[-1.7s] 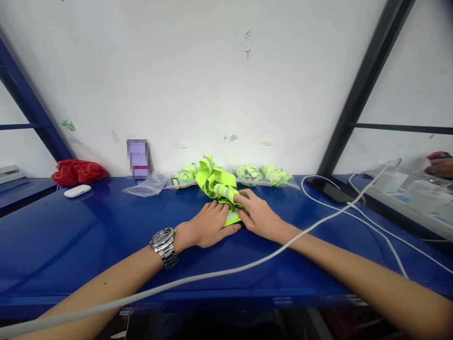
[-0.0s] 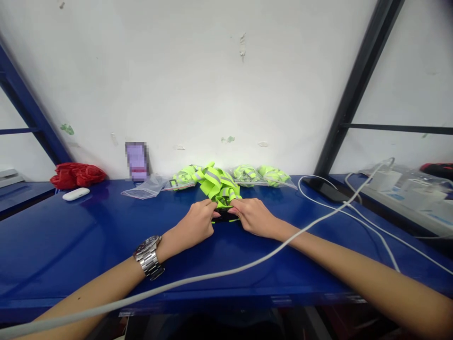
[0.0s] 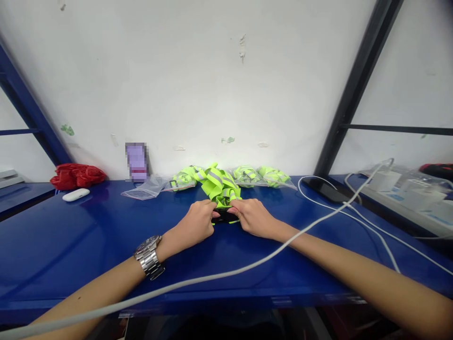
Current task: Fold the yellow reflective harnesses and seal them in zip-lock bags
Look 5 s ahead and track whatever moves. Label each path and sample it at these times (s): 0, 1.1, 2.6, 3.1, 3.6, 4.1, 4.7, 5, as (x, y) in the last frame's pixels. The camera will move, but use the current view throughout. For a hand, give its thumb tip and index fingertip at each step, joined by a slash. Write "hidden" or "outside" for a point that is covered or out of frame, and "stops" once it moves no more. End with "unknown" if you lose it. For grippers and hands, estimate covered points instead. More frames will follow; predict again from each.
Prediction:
left hand: (212, 213)/(214, 221) (218, 205)/(222, 208) (214, 205)/(207, 213) (214, 202)/(215, 203) (227, 223)/(219, 215) (225, 222)/(217, 218) (223, 222)/(220, 213) (224, 221)/(228, 200)
right hand: (232, 210)/(235, 215) (231, 203)/(232, 205) (227, 196)/(226, 197) (229, 224)/(225, 202) (229, 195)/(232, 191) (228, 218)/(223, 203) (229, 218)/(221, 211) (230, 217)/(220, 202)

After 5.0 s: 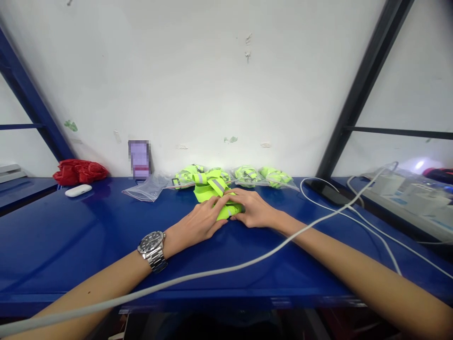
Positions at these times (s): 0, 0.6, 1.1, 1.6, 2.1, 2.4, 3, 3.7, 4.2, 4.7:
yellow reflective harness: (219, 195) (220, 196) (224, 209) (225, 208) (229, 206) (228, 206) (229, 212) (230, 210) (231, 209) (234, 203)
left hand: (226, 220)/(231, 199) (226, 220)/(222, 210) (207, 214)/(214, 219) (213, 203)/(213, 204) (231, 223)/(231, 205) (225, 224)/(228, 205) (211, 213)/(216, 217) (222, 209)/(228, 190) (218, 216)/(224, 203) (222, 204)/(231, 190)
right hand: (232, 216)/(223, 201) (230, 218)/(222, 197) (229, 210)/(236, 218) (221, 201)/(244, 207) (227, 197)/(237, 200) (229, 213)/(225, 201) (228, 207)/(241, 215) (224, 194)/(239, 200) (227, 189)/(235, 201) (231, 182)/(233, 199)

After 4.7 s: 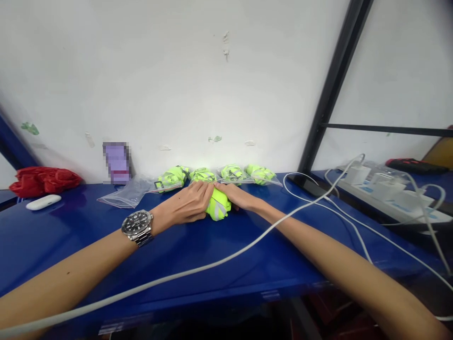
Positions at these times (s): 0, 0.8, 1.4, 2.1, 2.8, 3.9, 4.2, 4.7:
yellow reflective harness: (218, 204) (220, 203) (216, 193) (223, 190) (224, 193) (223, 203) (223, 204) (221, 207)
clear zip-lock bag: (127, 195) (127, 195) (127, 195) (122, 186) (172, 194) (176, 197) (179, 200) (173, 204)
left hand: (205, 206)/(214, 191) (207, 201)/(217, 192) (169, 199)/(175, 184) (115, 189)/(112, 191) (197, 194)/(198, 198) (203, 211)/(210, 187) (208, 222)/(210, 185) (207, 216)/(211, 188)
right hand: (214, 183)/(217, 200) (216, 204)/(221, 188) (217, 194)/(230, 184) (223, 191)/(236, 181) (231, 190)/(238, 179) (223, 200)/(230, 190) (223, 200)/(227, 191) (221, 199)/(224, 194)

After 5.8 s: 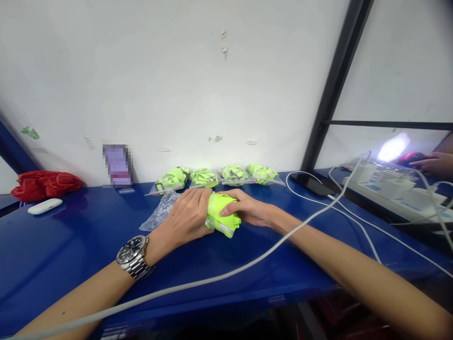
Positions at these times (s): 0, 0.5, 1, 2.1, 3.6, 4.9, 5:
yellow reflective harness: (221, 213) (218, 217) (217, 216) (207, 219) (211, 214) (202, 211) (201, 211)
clear zip-lock bag: (172, 211) (173, 208) (172, 210) (181, 214) (211, 215) (205, 216) (205, 216)
left hand: (217, 218)/(214, 195) (218, 218)/(220, 197) (217, 219)/(218, 195) (220, 222)/(227, 190) (219, 232)/(220, 194) (228, 230)/(229, 190) (229, 229)/(234, 194)
right hand: (220, 215)/(209, 205) (210, 217)/(210, 212) (217, 217)/(210, 213) (212, 210)/(213, 214) (217, 219)/(224, 214) (212, 222)/(211, 191) (213, 222)/(211, 191)

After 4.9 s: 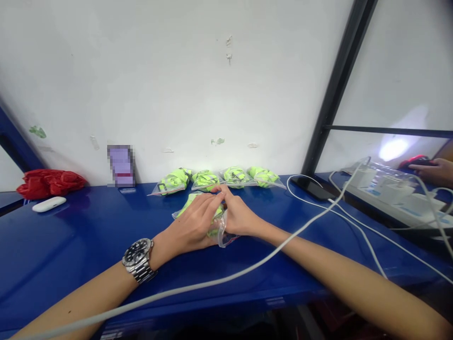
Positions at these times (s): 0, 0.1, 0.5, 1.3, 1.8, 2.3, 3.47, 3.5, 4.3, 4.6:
yellow reflective harness: (202, 213) (201, 213) (197, 211) (214, 215) (201, 210) (203, 196) (210, 202) (210, 203) stops
clear zip-lock bag: (205, 218) (205, 218) (205, 219) (215, 220) (207, 218) (208, 194) (210, 197) stops
left hand: (227, 232)/(228, 194) (228, 231)/(234, 198) (226, 228)/(238, 200) (229, 230)/(227, 192) (224, 226)/(229, 198) (201, 201)/(204, 196) (191, 176)/(189, 176) (191, 175)/(189, 175) (181, 176)/(188, 181) (175, 180)/(185, 182)
right hand: (211, 224)/(211, 193) (212, 224)/(212, 194) (209, 222)/(211, 195) (213, 225)/(209, 201) (216, 215)/(215, 207) (230, 191)/(223, 187) (233, 177)/(235, 178) stops

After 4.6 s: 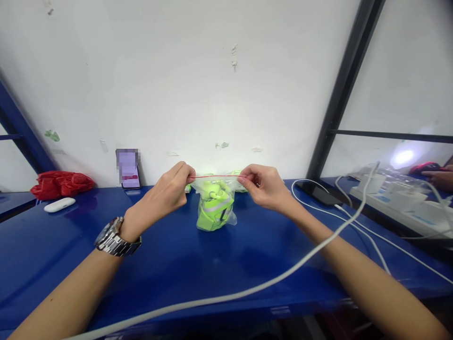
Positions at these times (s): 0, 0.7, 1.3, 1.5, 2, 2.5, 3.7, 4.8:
clear zip-lock bag: (216, 202) (217, 206) (217, 207) (218, 206) (216, 209) (216, 209) (218, 212) (216, 214)
left hand: (181, 182)/(191, 185) (199, 183)/(199, 184) (196, 184)/(200, 186) (196, 185)/(200, 189) (204, 190)/(203, 191) (202, 186)/(206, 190) (212, 194)/(214, 197) (214, 198)/(215, 203)
right hand: (239, 180)/(241, 182) (237, 186)/(237, 186) (241, 186)/(240, 187) (240, 186)/(240, 189) (236, 189)/(235, 190) (235, 187)/(232, 190) (230, 197)/(229, 198) (224, 197)/(225, 203)

